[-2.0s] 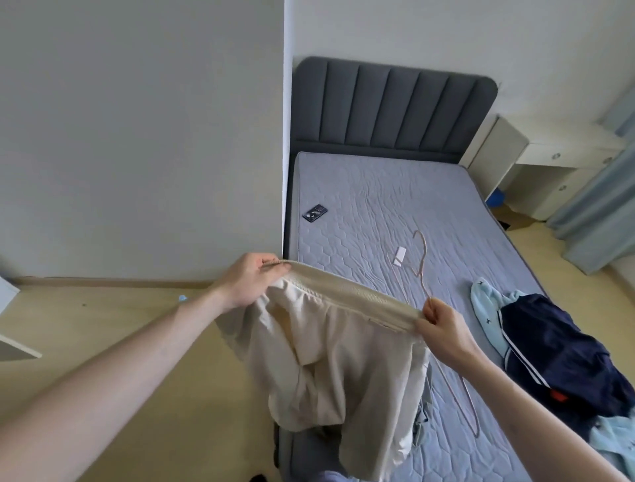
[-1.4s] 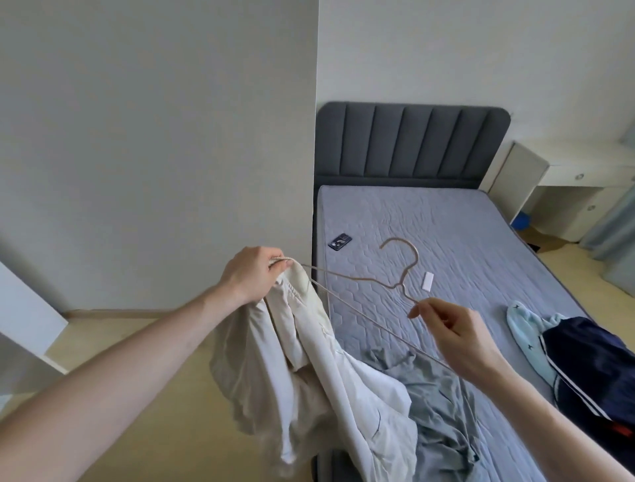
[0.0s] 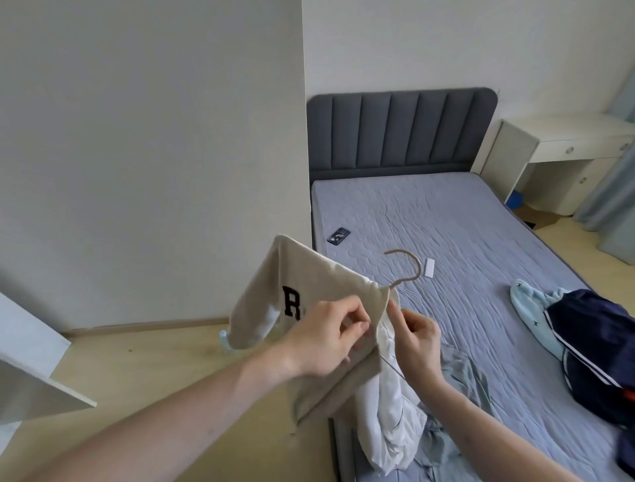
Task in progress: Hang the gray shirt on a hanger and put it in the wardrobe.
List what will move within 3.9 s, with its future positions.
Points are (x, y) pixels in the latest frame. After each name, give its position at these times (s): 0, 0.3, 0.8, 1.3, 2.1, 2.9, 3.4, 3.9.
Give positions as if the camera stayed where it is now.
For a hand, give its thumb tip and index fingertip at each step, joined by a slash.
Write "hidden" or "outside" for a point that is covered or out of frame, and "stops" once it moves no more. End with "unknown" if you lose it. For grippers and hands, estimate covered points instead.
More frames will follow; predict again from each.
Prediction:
cream jacket with RUN lettering: (332, 368) (342, 360) (329, 362) (313, 354) (282, 334) (287, 348) (309, 301) (320, 333)
rose-gold hanger: (393, 285) (385, 293) (382, 269) (364, 236) (315, 204) (284, 219) (293, 207) (326, 227)
left hand: (368, 321)/(363, 327) (334, 288)/(338, 270) (332, 275)/(310, 286) (312, 252)/(285, 267) (262, 220)/(223, 238) (233, 240)/(192, 253) (256, 232)/(216, 242) (283, 241)/(245, 254)
right hand: (387, 303)/(411, 341) (382, 307)/(409, 346) (416, 318)/(418, 311) (389, 329)/(393, 309) (334, 311)/(321, 297) (370, 250)/(381, 264) (388, 214)/(399, 225) (411, 231)/(445, 253)

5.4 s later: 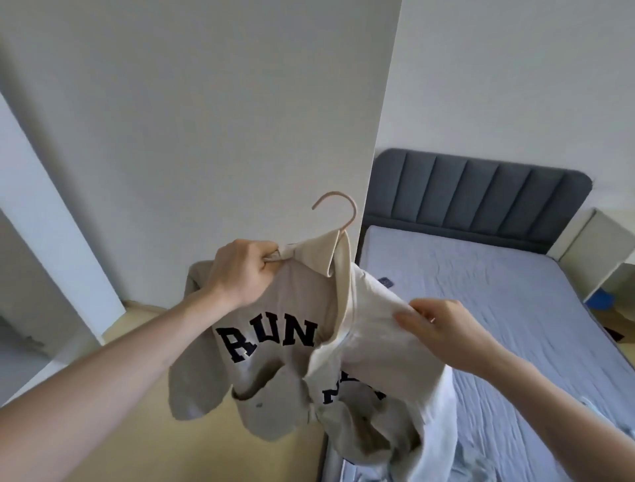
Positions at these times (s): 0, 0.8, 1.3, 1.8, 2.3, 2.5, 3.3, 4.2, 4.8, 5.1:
cream jacket with RUN lettering: (322, 353) (191, 348) (77, 337) (17, 309) outside outside outside outside outside outside
rose-gold hanger: (343, 229) (121, 230) outside outside outside outside outside hidden hidden hidden
left hand: (280, 254)/(258, 269) (79, 282)/(69, 269) outside outside outside outside outside outside outside outside
right hand: (397, 312)/(415, 327) (215, 298)/(229, 312) (34, 275)/(50, 293) outside outside outside outside outside outside outside

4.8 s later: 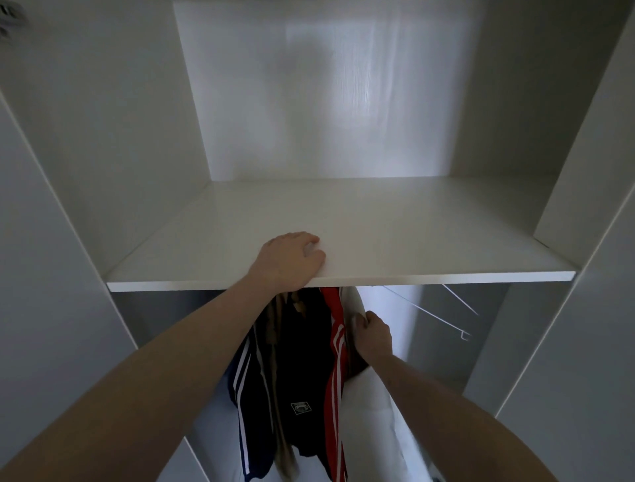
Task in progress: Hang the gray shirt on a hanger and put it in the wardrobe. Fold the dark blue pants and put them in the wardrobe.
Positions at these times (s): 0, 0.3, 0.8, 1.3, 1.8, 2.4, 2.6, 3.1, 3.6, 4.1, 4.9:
white wire hanger: (442, 306) (442, 306) (442, 306) (442, 306) (430, 320) (410, 298) (402, 321) (437, 397) outside hidden hidden
left hand: (319, 249)/(316, 236) (319, 249)/(315, 236) (318, 252)/(314, 238) (319, 252)/(313, 238) (317, 250)/(313, 236) (315, 252)/(311, 237) (316, 252)/(311, 238) (328, 274)/(328, 261) outside unknown
right hand: (362, 317)/(365, 333) (358, 329)/(359, 341) (365, 348)/(375, 333) (439, 307)/(458, 294) (450, 317)/(455, 307) (418, 313)/(407, 316) (421, 338)/(409, 341) outside unknown

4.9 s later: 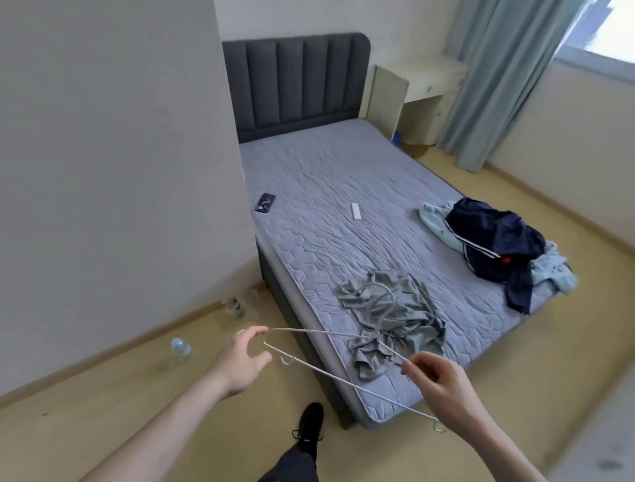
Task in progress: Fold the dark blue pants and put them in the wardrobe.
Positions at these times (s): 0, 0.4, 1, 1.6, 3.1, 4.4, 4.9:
white wire hanger: (367, 343) (418, 282) (440, 296) (457, 312) (376, 203) (367, 142) (324, 219)
gray shirt: (392, 318) (392, 318) (392, 318) (395, 309) (369, 284) (331, 342) (332, 375)
left hand: (270, 357)/(270, 334) (337, 314)/(337, 310) (372, 324)/(369, 325) (401, 333)/(398, 327) (360, 311)/(367, 301) (233, 346)/(225, 371) (307, 288)/(306, 289)
right hand: (402, 363)/(407, 380) (442, 309)/(443, 320) (455, 310)/(465, 318) (456, 323)/(466, 328) (365, 247)/(363, 250) (364, 214)/(391, 205) (338, 317)/(352, 275)

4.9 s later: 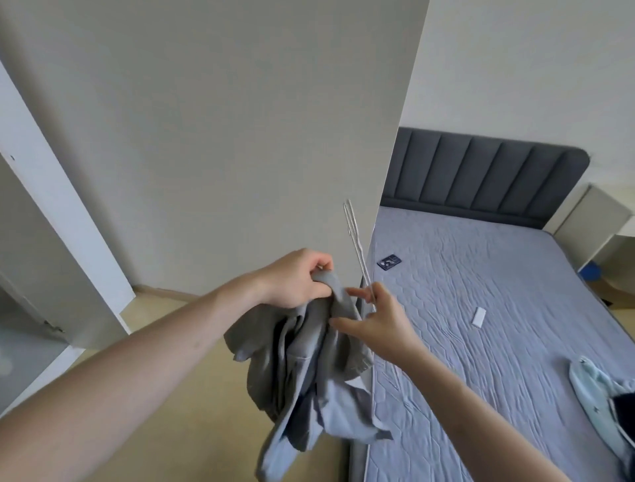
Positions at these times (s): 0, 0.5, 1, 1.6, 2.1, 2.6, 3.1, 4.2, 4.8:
white wire hanger: (357, 246) (371, 253) (372, 275) (345, 292) (305, 284) (354, 274) (340, 265) (298, 199) (282, 226)
gray shirt: (308, 368) (320, 383) (271, 379) (201, 354) (227, 332) (276, 329) (276, 306) (241, 327) (314, 295)
left hand: (324, 288)/(319, 285) (272, 321)/(259, 332) (260, 266)/(259, 275) (238, 251)/(222, 254) (263, 223)/(260, 243) (292, 288)/(267, 301) (295, 238)/(291, 241) (239, 205)/(239, 222) (227, 229)/(219, 242)
right hand: (332, 323)/(367, 307) (369, 303)/(393, 299) (387, 295)/(398, 324) (367, 306)/(371, 334) (325, 304)/(329, 333) (360, 297)/(377, 330) (354, 290)/(366, 326) (333, 304)/(336, 320) (387, 198)/(384, 207)

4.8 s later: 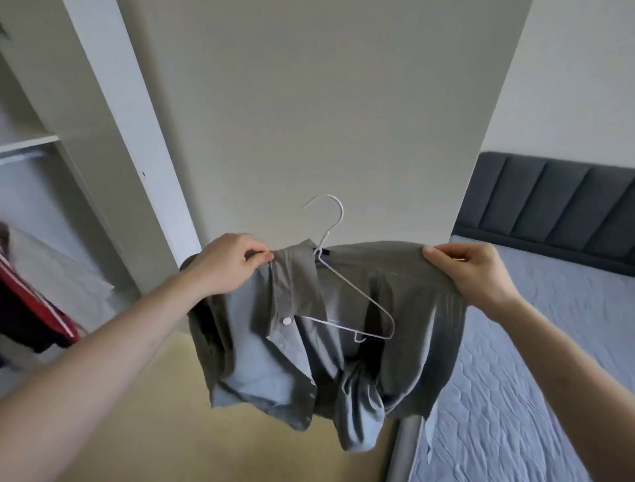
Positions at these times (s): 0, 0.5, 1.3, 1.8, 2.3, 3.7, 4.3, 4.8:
white wire hanger: (320, 256) (292, 235) (77, 214) (35, 197) (62, 171) (15, 165) hidden hidden
gray shirt: (332, 333) (308, 331) (103, 313) (75, 273) (83, 226) (47, 215) (34, 219) (35, 221)
left hand: (269, 253)/(261, 264) (247, 267)/(249, 280) (30, 246)/(37, 256) (13, 220)/(20, 216) (14, 196)/(16, 189) outside stops
right hand: (426, 243)/(422, 252) (277, 338)/(287, 338) (168, 243)/(183, 253) (110, 229)/(105, 238) (114, 201)/(113, 208) (53, 193)/(52, 199) (20, 193)/(21, 200) (6, 192)/(12, 197)

